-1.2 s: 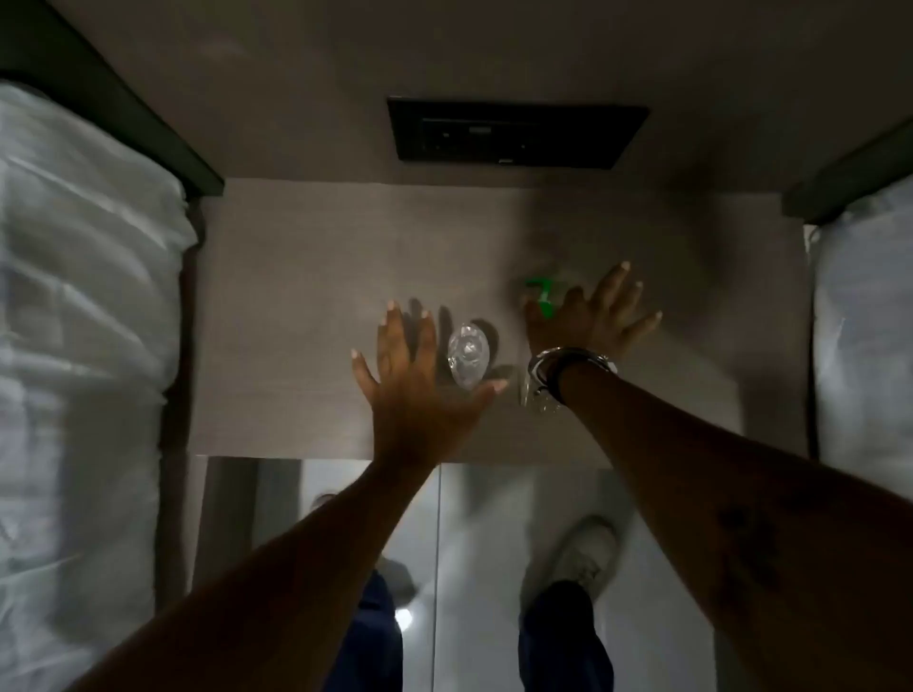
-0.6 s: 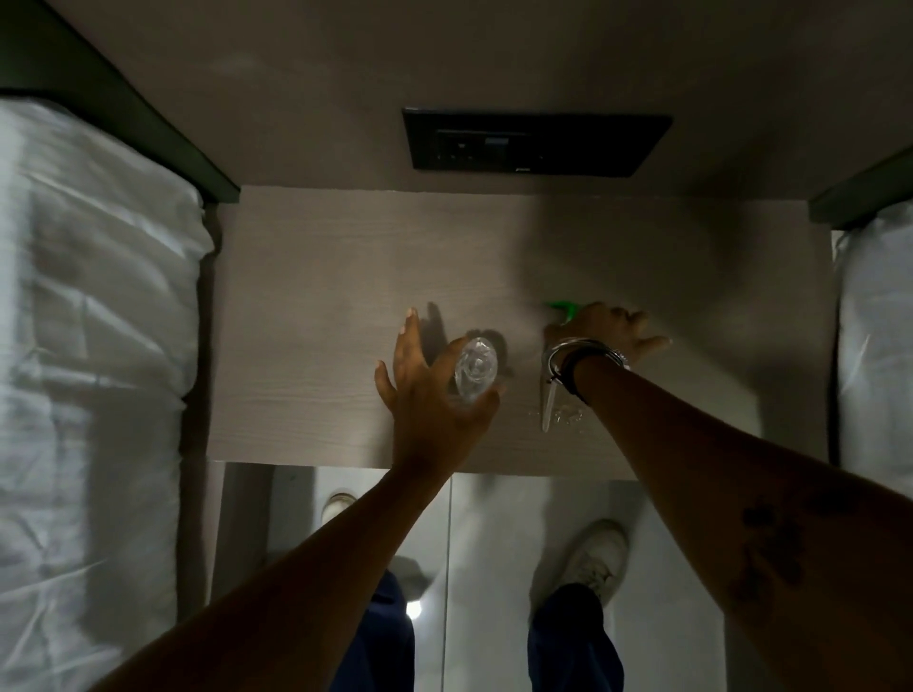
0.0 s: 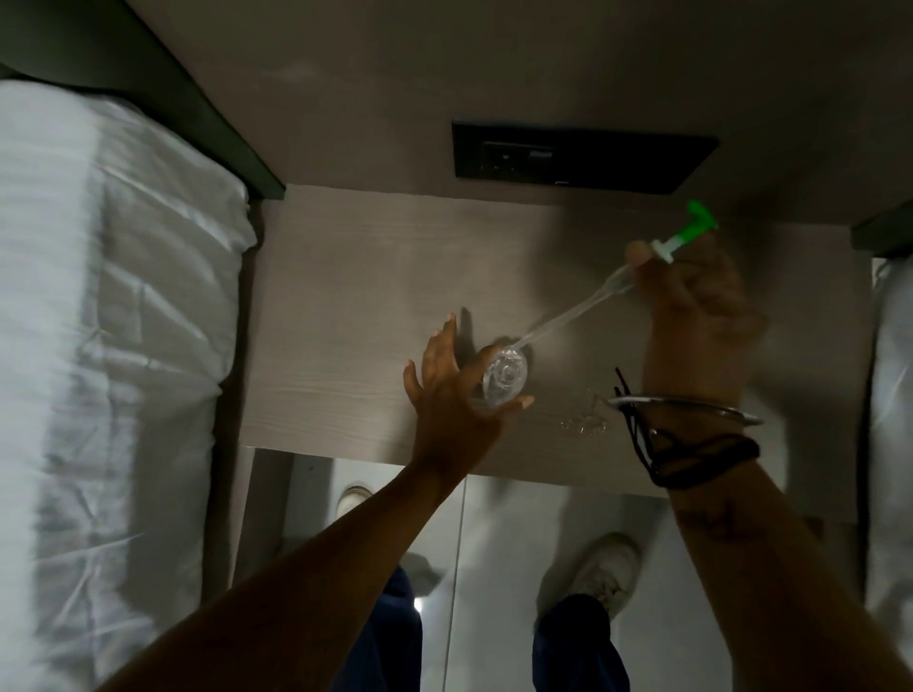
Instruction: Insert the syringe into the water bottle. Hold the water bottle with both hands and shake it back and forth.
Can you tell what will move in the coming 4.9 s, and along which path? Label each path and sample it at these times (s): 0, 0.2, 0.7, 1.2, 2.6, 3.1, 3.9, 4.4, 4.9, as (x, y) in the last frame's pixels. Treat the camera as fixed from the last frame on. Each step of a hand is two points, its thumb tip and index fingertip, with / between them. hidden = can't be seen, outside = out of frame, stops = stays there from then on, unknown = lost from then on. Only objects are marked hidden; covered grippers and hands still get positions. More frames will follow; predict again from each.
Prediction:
green pump dispenser with clear tube (syringe): (682, 237) (603, 271) (507, 373) (508, 364) (525, 365) (526, 362) (529, 366) (523, 373) (517, 376)
left hand: (530, 395)/(501, 343) (530, 395)/(503, 343) (524, 393)/(499, 344) (521, 390)/(501, 343) (517, 402)/(529, 347) (507, 393)/(526, 341) (511, 394)/(521, 334) (508, 396)/(526, 345) (503, 393)/(525, 330)
right hand: (636, 246)/(637, 242) (569, 291)/(582, 282) (499, 387)/(514, 359) (461, 399)/(498, 337) (504, 388)/(528, 366) (478, 377)/(527, 349) (501, 383)/(522, 364) (515, 375)/(538, 385) (485, 399)/(545, 380)

